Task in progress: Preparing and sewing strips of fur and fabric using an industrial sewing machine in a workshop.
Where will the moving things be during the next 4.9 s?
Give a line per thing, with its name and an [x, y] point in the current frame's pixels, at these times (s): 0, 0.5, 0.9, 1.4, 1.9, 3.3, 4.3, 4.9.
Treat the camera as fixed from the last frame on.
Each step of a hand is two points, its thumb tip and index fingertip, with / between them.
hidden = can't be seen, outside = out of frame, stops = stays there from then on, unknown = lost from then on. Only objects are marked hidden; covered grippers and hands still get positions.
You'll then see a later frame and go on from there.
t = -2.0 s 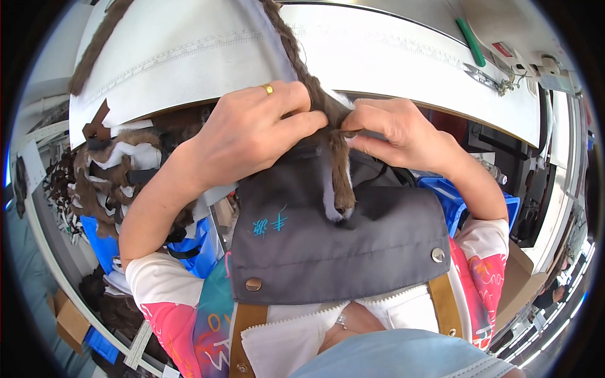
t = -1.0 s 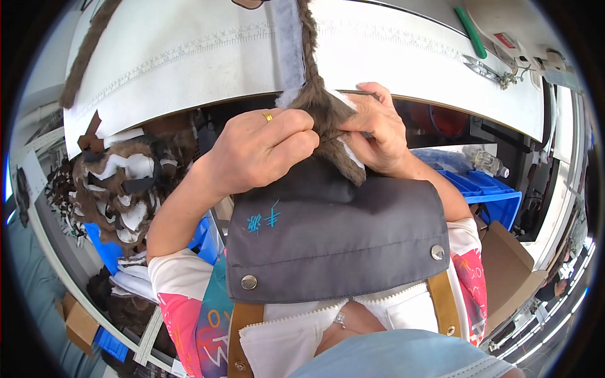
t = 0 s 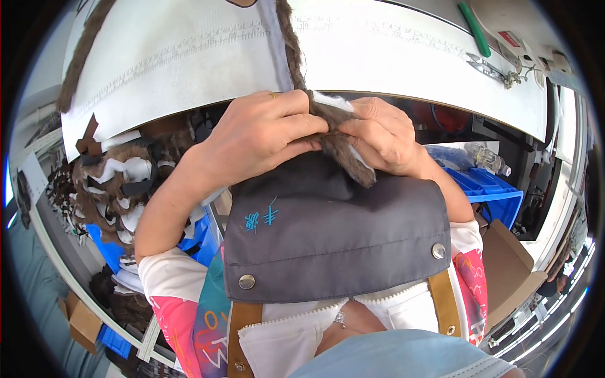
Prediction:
padded fur strip with black ribbon: [285, 57] [278, 39] [294, 48] [300, 51] [303, 52] [308, 53] [304, 39] [320, 39]
metal thread snips: [488, 69] [492, 88] [411, 115] [370, 109] [365, 113] [347, 150] [373, 134] [398, 114]
left hand: [309, 147]/[311, 133] [291, 137]/[298, 127] [296, 130]/[308, 118] [305, 126]/[312, 119] [307, 129]/[318, 119] [308, 132]/[309, 126] [317, 109]/[325, 97] [311, 40]/[342, 52]
right hand: [342, 134]/[340, 124] [474, 86]/[474, 66] [440, 121]/[427, 95] [375, 120]/[381, 105] [374, 125]/[378, 108] [357, 132]/[349, 121] [365, 124]/[362, 109] [360, 116]/[371, 111]

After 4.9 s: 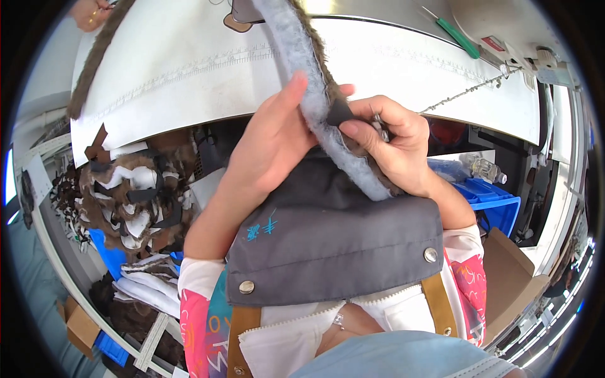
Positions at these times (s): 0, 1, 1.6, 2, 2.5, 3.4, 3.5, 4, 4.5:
padded fur strip with black ribbon: [304, 61] [223, 42] [170, 54] [203, 41] [201, 37] outside outside outside outside
metal thread snips: [380, 128] [433, 73] [445, 79] stops
left hand: [295, 63]/[327, 72] [182, 17]/[221, 12] [123, 33]/[142, 31] [160, 25]/[201, 7] [197, 30]/[205, 23] outside outside [227, 2]/outside outside
right hand: [343, 131]/[353, 126] [423, 80]/[434, 52] [376, 180]/[387, 190] [365, 125]/[383, 66] [336, 111]/[339, 96] [301, 41]/[291, 29] [299, 40]/[291, 29] [300, 30]/[284, 19] [301, 11]/[299, 4]

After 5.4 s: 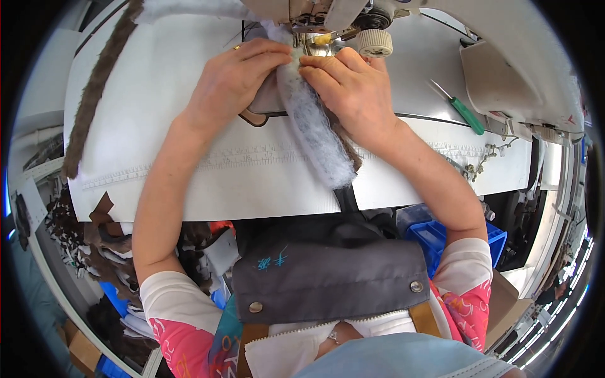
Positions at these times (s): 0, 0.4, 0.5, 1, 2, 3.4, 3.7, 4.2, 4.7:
padded fur strip with black ribbon: [285, 47] [289, 48] [289, 50] [300, 72] [292, 59] [293, 65] [293, 57] [293, 56] [291, 42]
green-handled awl: [462, 112] [462, 112] [462, 112] [462, 112] [457, 100] [346, 129] [349, 121] [335, 134] [351, 115]
left hand: [269, 65]/[284, 55] [272, 61]/[285, 53] [272, 57]/[286, 48] [284, 72]/[294, 54] [295, 107]/[299, 85] [298, 119]/[303, 96] [300, 103]/[303, 81] [296, 113]/[303, 90] [298, 86]/[303, 65]
right hand: [315, 84]/[314, 77] [314, 81]/[315, 77] [315, 78]/[314, 73] [346, 178]/[330, 163] [459, 118]/[466, 102] [354, 145]/[347, 109] [348, 144]/[351, 108] [341, 151]/[334, 113] [359, 133]/[348, 97]

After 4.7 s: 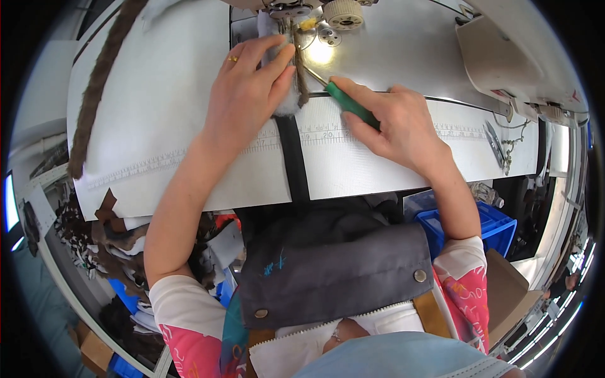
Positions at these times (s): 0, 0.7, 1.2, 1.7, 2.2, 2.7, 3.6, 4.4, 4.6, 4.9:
padded fur strip with black ribbon: [276, 30] [275, 29] [277, 26] outside outside hidden [116, 44] [130, 51] [132, 53] [116, 94]
metal thread snips: [495, 145] [495, 145] [495, 145] [495, 145] [495, 145] [495, 145] [492, 139] [269, 65] [263, 81] [258, 81]
green-handled awl: [345, 99] [348, 84] [390, 83] [433, 75] [433, 73] [434, 73] [439, 81] stops
left hand: [288, 72]/[290, 51] [287, 67]/[289, 48] [281, 60]/[286, 47] [235, 10]/[239, 3] outside outside [154, 50]/[147, 37] [155, 50]/[147, 34] [144, 52]/[139, 36] [123, 78]/[118, 56]
right hand: [353, 117]/[339, 81] [359, 100]/[346, 69] [393, 101]/[393, 72] [433, 86]/[435, 67] [433, 80]/[436, 65] [433, 79]/[436, 64] [490, 138]/[493, 124] [263, 75]/[250, 59] [257, 90]/[255, 78] [254, 94]/[263, 75]

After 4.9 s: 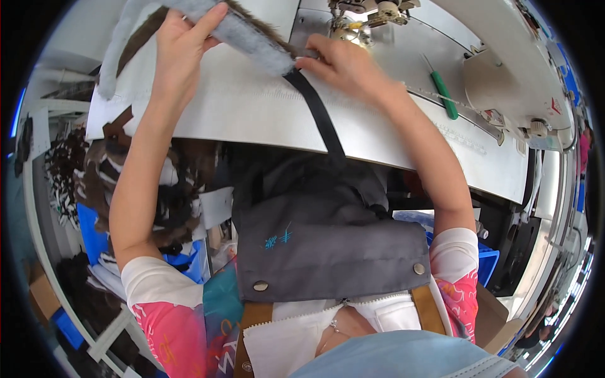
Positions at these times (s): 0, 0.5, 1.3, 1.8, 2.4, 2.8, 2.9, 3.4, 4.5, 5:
padded fur strip with black ribbon: [203, 11] [202, 47] hidden hidden hidden hidden hidden hidden hidden hidden
metal thread snips: [307, 54] [336, 57] [499, 146] [496, 151] stops
bundle of white-padded fur strips: hidden hidden hidden [532, 171] [530, 168] [529, 158] [542, 173] hidden [402, 28] [415, 106]
brown fur strip with brown ribbon: hidden hidden hidden hidden hidden hidden hidden [542, 264] [404, 279] [110, 51]
left hand: outside [181, 20]/outside [93, 261]/[87, 252] [144, 115]/[142, 89] [187, 90]/[187, 73] [190, 100]/[192, 78] [191, 99]/[195, 76] [455, 243]/[484, 215] [301, 341]/[328, 338] unknown
right hand: [300, 62]/[310, 54] [340, 54]/[351, 50] [498, 147]/[504, 140] [533, 193]/[535, 193] [524, 180]/[526, 186] [519, 186]/[522, 188] [533, 198]/[535, 198] unknown

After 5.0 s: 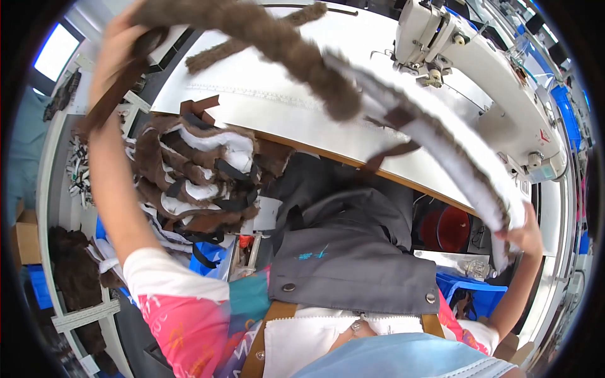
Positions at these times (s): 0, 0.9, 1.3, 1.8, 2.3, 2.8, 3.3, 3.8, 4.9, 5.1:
bundle of white-padded fur strips: [444, 146] [389, 185] [231, 62] [175, 144] [192, 138] [192, 138] [192, 138] [192, 138] [192, 138] hidden
brown fur strip with brown ribbon: [260, 33] [275, 29] [275, 29] [275, 29] [275, 29] outside outside [306, 24] [382, 69] [463, 121]
left hand: [147, 23]/outside [179, 57]/[178, 40] [49, 128]/[42, 116] [194, 172]/[190, 143] [231, 23]/[244, 11] outside outside outside outside/[405, 6] [536, 98]/[536, 99]
right hand: [500, 238]/[505, 203] [484, 251]/[484, 219] [341, 128]/[313, 86] [225, 168]/[223, 138] [258, 121]/[263, 110] [304, 117]/[302, 110] [302, 105]/[299, 101] [334, 32]/[325, 43] [473, 177]/[431, 154] [499, 203]/[500, 172]

